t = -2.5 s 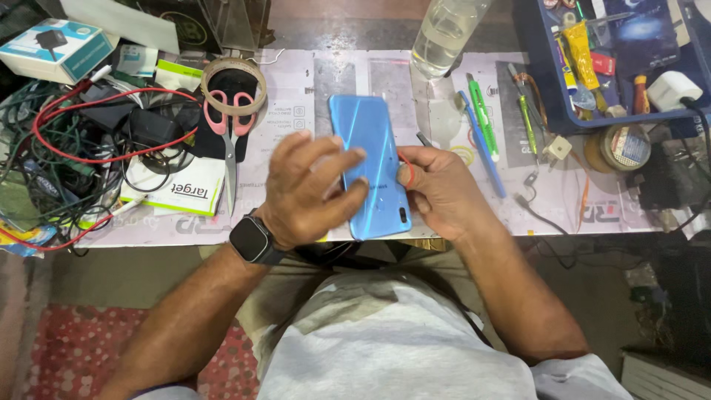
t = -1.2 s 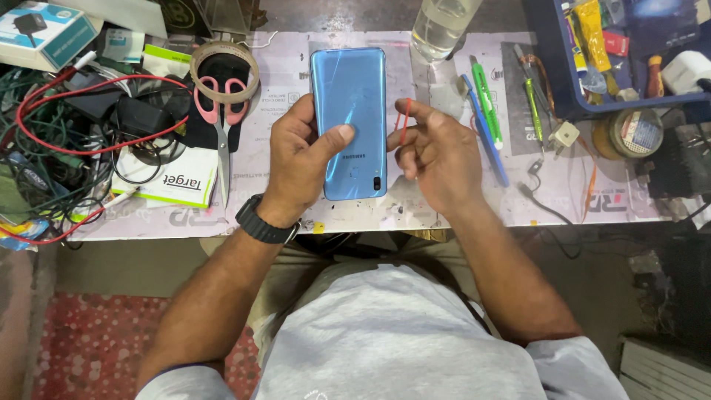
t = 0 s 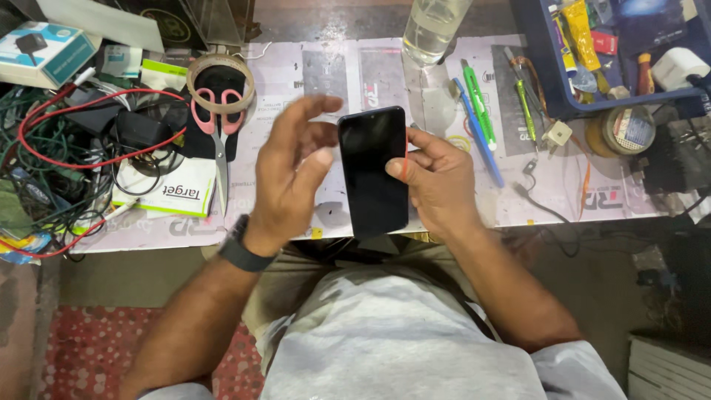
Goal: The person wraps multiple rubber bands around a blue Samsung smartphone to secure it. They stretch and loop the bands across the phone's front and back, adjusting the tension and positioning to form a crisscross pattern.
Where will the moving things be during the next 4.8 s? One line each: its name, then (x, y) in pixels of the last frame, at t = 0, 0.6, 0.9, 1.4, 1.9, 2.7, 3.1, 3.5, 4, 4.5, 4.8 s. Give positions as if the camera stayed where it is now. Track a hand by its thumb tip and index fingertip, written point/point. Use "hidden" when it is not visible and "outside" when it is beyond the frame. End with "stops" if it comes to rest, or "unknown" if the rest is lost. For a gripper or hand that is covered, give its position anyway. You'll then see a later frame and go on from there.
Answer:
blue Samsung smartphone: (374, 171) (366, 163) (378, 167) (386, 162) (371, 164) (331, 124) (311, 104) (310, 100) (318, 97) (324, 75) (326, 67)
red rubber band: (405, 156) (403, 159) (397, 164) (394, 166) (392, 160) (349, 124) (340, 125) (366, 152) (378, 152) (386, 132) (387, 124)
left hand: (329, 155)/(322, 103) (363, 170)/(367, 141) (372, 177)/(384, 152) (370, 161)/(407, 136) (375, 188)/(399, 133) (321, 98)/(287, 45) (290, 74)/(261, 22) (287, 62)/(265, 14) (294, 60)/(274, 12) (299, 36)/outside (291, 35)/outside
right hand: (391, 164)/(394, 130) (381, 181)/(406, 129) (379, 186)/(395, 141) (384, 178)/(387, 140) (383, 171)/(384, 146) (399, 207)/(407, 204) (416, 235)/(430, 234) (456, 279)/(459, 277) (476, 297)/(464, 281) (518, 259)/(501, 259) (544, 251)/(514, 234)

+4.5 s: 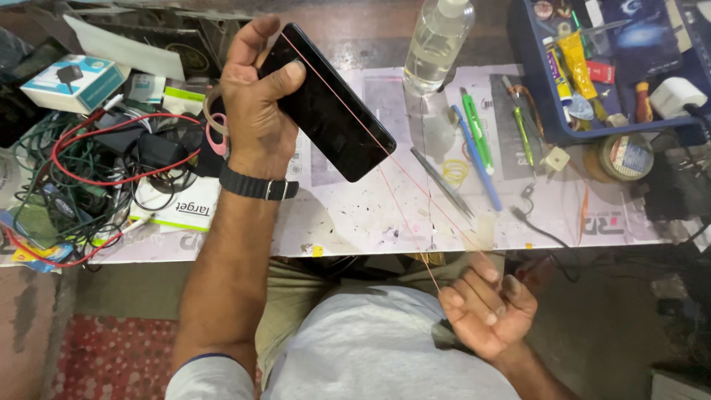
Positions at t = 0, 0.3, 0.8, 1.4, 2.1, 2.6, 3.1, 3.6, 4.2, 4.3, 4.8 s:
blue Samsung smartphone: (327, 103) (328, 97) (412, 216) (396, 247) (386, 263) (392, 267) (391, 245) (375, 178) (361, 167) (365, 165) (369, 163)
red rubber band: (383, 156) (384, 148) (416, 207) (412, 243) (401, 261) (407, 271) (408, 249) (386, 163) (371, 157) (377, 155) (386, 148)
left hand: (303, 70)/(274, 22) (296, 69)/(269, 18) (382, 240)/(384, 229) (394, 250)/(380, 186) (393, 219)/(410, 209) (406, 232)/(413, 199) (396, 197)/(407, 173) (359, 134)/(352, 108) (324, 118)/(311, 88) (327, 115)/(313, 85) (324, 108)/(309, 80)
right hand: (514, 280)/(498, 280) (539, 272)/(510, 255) (522, 224)/(435, 185) (417, 230)/(425, 173) (403, 252)/(398, 190) (405, 252)/(389, 205) (398, 225)/(380, 186) (406, 206)/(407, 185) (432, 222)/(461, 182) (434, 220)/(472, 186) (448, 219)/(473, 200)

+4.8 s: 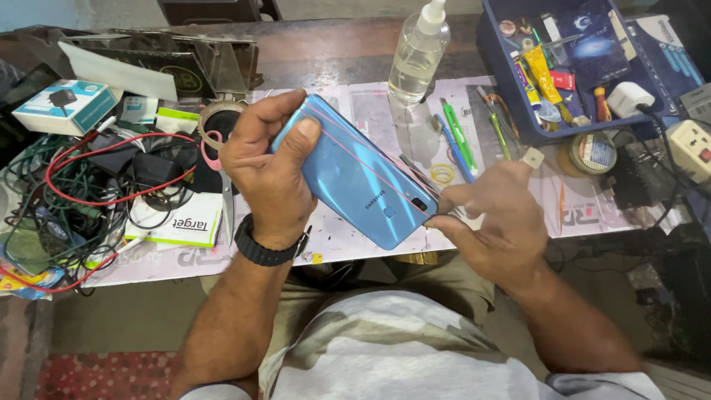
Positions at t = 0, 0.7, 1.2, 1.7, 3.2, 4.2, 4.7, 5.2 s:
blue Samsung smartphone: (354, 171) (344, 156) (341, 148) (354, 161) (375, 217) (347, 199) (349, 196) (358, 197)
red rubber band: (369, 157) (357, 140) (353, 133) (361, 151) (379, 211) (332, 219) (329, 226) (336, 233)
yellow rubber band: (442, 171) (442, 171) (442, 171) (442, 171) (442, 171) (434, 178) (457, 167) (381, 180)
left hand: (310, 121)/(295, 96) (294, 111)/(279, 90) (286, 107)/(270, 91) (315, 122)/(300, 105) (356, 212)/(359, 171) (353, 185)/(359, 167) (355, 182)/(360, 171) (379, 178)/(376, 175)
right hand: (429, 221)/(451, 200) (420, 194)/(451, 194) (421, 180)/(444, 179) (398, 188)/(393, 167) (399, 217)/(401, 206) (443, 186)/(439, 178) (456, 164)/(455, 158) (393, 179)/(395, 162)

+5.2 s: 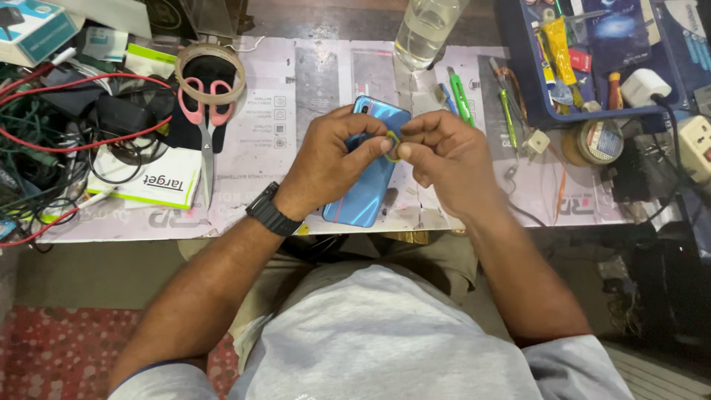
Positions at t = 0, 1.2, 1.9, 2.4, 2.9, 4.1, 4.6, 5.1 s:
blue Samsung smartphone: (366, 164) (375, 161) (374, 168) (307, 103) (312, 82) (357, 119) (394, 240) (382, 258)
red rubber band: (339, 202) hidden hidden (298, 141) (306, 120) (355, 154) (382, 212) (368, 278)
yellow rubber band: (392, 147) (402, 142) (387, 154) (342, 116) (355, 131) (407, 162) (415, 215) (403, 250)
left hand: (391, 144)/(388, 140) (374, 165)/(383, 130) (375, 176)/(399, 127) (298, 74)/(267, 18) (291, 40)/outside (360, 121)/(323, 58) (392, 341)/(398, 323) (397, 223)/(400, 177)
right hand: (406, 146)/(409, 127) (388, 152)/(399, 121) (381, 158)/(377, 136) (392, 199)/(396, 200) (401, 255)/(411, 234) (531, 214)/(435, 170) (418, 211)/(405, 156) (400, 233)/(391, 179)

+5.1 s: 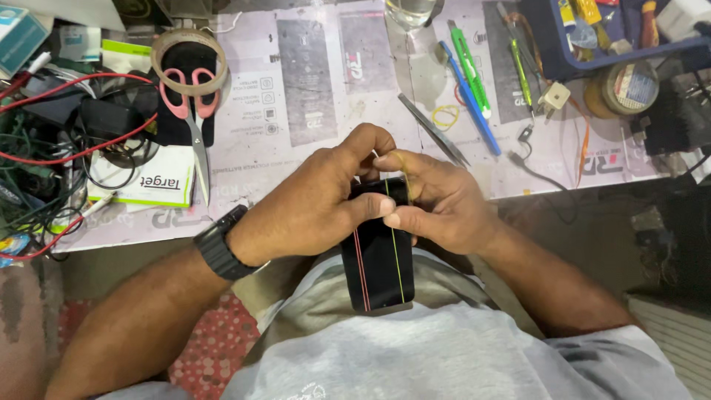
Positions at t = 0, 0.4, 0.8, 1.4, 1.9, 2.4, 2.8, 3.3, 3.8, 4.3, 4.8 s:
blue Samsung smartphone: (375, 244) (357, 197) (337, 148) (374, 245) (356, 243) (356, 149) (349, 148) (308, 124) (279, 82) (280, 76) (280, 66)
red rubber band: (361, 267) (344, 222) (325, 182) (348, 264) (334, 250) (350, 188) (349, 185) (300, 155) (277, 119) (280, 120) (280, 113)
yellow rubber band: (394, 236) (375, 180) (355, 144) (392, 247) (374, 239) (381, 129) (374, 129) (353, 155) (343, 134) (355, 125) (371, 111)
left hand: (387, 207)/(386, 158) (344, 139)/(346, 120) (302, 82)/(287, 51) (370, 172)/(371, 155) (372, 180)/(383, 168) (358, 148)/(346, 79) (347, 132)/(332, 82) (281, 81)/(265, 35) (243, 36)/outside (228, 37)/outside (224, 44)/outside
right hand: (394, 216)/(380, 160) (398, 227)/(371, 174) (398, 215)/(400, 143) (399, 195)/(388, 177) (374, 212)/(368, 194) (377, 165)/(381, 165) (379, 171)/(392, 142) (407, 259)/(442, 251) (426, 259)/(435, 246) (552, 240)/(481, 204) (556, 203)/(453, 148)

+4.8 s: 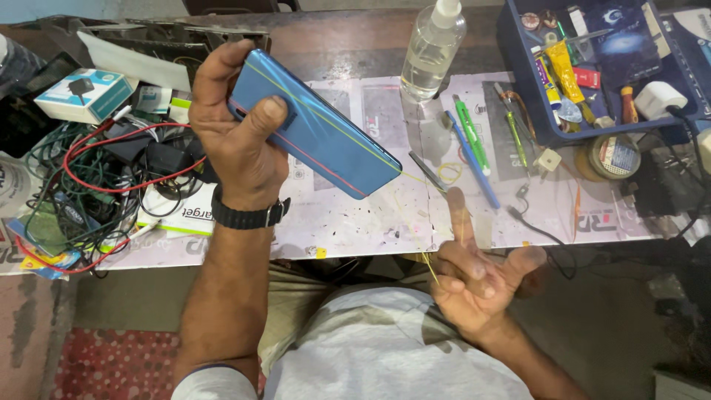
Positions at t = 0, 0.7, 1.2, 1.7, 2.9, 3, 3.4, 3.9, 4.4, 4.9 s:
blue Samsung smartphone: (315, 124) (369, 202) (390, 282) (374, 285) (335, 183) (337, 182) (336, 186) (329, 165) (307, 128) (318, 122)
red rubber band: (311, 159) (371, 215) (379, 241) (354, 286) (323, 212) (322, 213) (321, 215) (316, 186) (296, 151) (306, 144)
yellow rubber band: (383, 162) (430, 255) (408, 265) (392, 274) (359, 186) (359, 182) (360, 188) (359, 197) (347, 173) (373, 168)
left hand: (278, 107)/(246, 57) (346, 212)/(321, 142) (399, 329)/(417, 310) (380, 246)/(396, 226) (299, 129)/(286, 107) (297, 130)/(282, 105) (304, 131)/(295, 110) (305, 112)/(298, 93) (282, 72)/(274, 53) (289, 68)/(279, 50)
right hand: (542, 252)/(451, 199) (529, 247)/(435, 200) (417, 258)/(417, 192) (404, 268)/(400, 202) (407, 261)/(412, 235) (401, 247)/(405, 237) (412, 267)/(397, 237) (406, 304)/(403, 280) (406, 299)/(412, 272) (487, 317)/(468, 298)

